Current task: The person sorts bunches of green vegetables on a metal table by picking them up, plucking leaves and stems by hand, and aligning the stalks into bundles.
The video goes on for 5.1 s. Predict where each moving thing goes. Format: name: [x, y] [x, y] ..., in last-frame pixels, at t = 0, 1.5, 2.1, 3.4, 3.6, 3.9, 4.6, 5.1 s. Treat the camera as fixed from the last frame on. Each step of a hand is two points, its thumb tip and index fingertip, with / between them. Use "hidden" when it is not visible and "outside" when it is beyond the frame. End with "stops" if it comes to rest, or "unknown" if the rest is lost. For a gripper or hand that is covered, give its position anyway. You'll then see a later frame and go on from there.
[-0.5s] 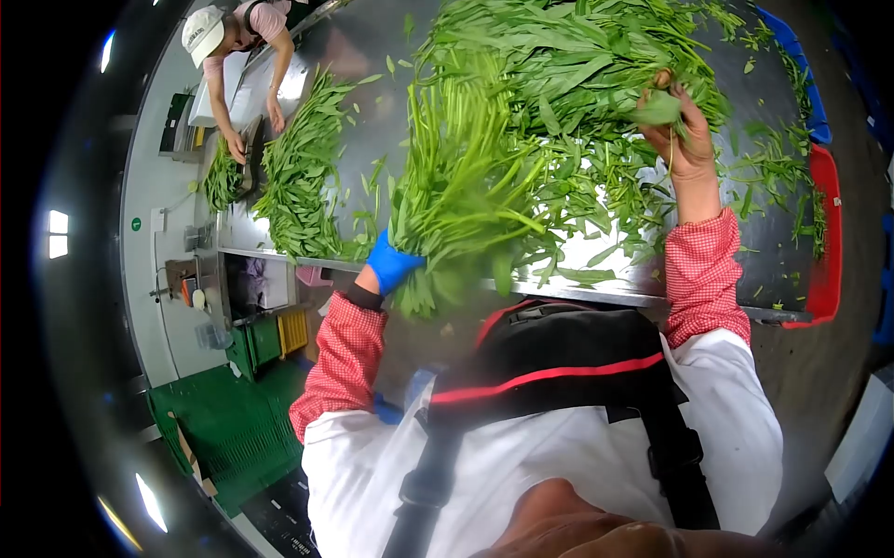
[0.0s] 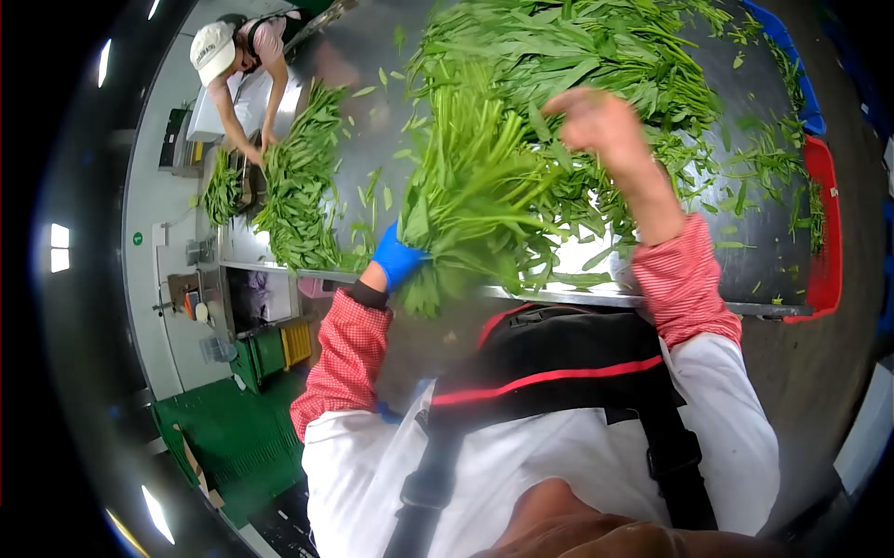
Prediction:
bunch of water spinach: [461, 193] [435, 214] [436, 189] [431, 162] [442, 158] [440, 167] [439, 171] [427, 174]
long green leaf sprig: hidden hidden hidden [582, 154] [578, 135] [596, 152] [631, 188] [605, 180]
left hand: [433, 247]/[432, 214] [405, 283]/[418, 281] [420, 262]/[424, 222] [417, 220]/[396, 190] [418, 220]/[396, 186] [415, 228]/[397, 190] [408, 217]/[395, 182] [403, 219]/[391, 188]
right hand: [563, 112]/[553, 109] [481, 162]/[482, 131] [489, 176]/[478, 160] [540, 157]/[536, 147] [535, 131]/[537, 127] [518, 161]/[518, 148] [610, 133]/[605, 137] [579, 135]/[576, 128]

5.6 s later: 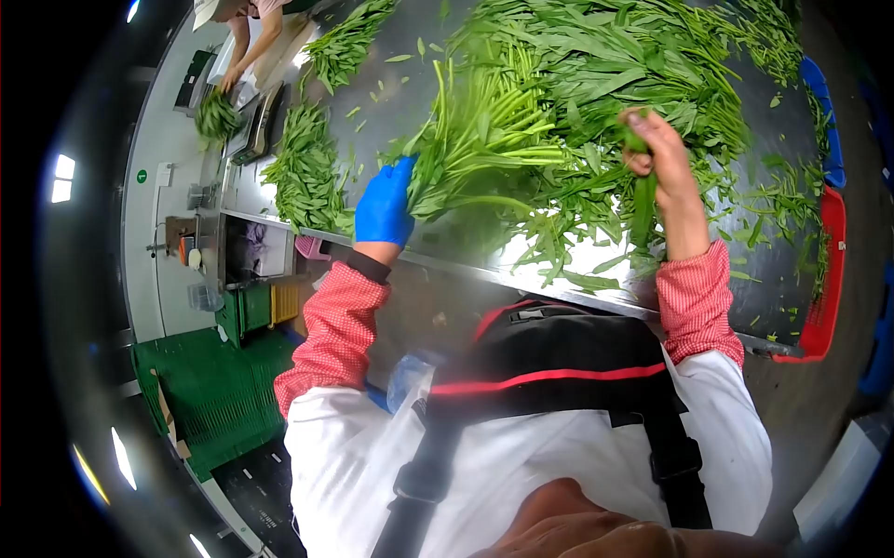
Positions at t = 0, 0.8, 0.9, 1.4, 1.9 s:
bunch of water spinach: [464, 144] [475, 154] [477, 160] [482, 159] [467, 164]
left hand: [397, 198]/[414, 158] [428, 186]/[444, 159] [424, 191]/[441, 162] [440, 183]/[455, 159] [401, 199]/[416, 170]
right hand: [633, 120]/[621, 117] [514, 165]/[524, 152] [542, 161]/[547, 158] [518, 163]/[530, 159] [607, 167]/[627, 131]

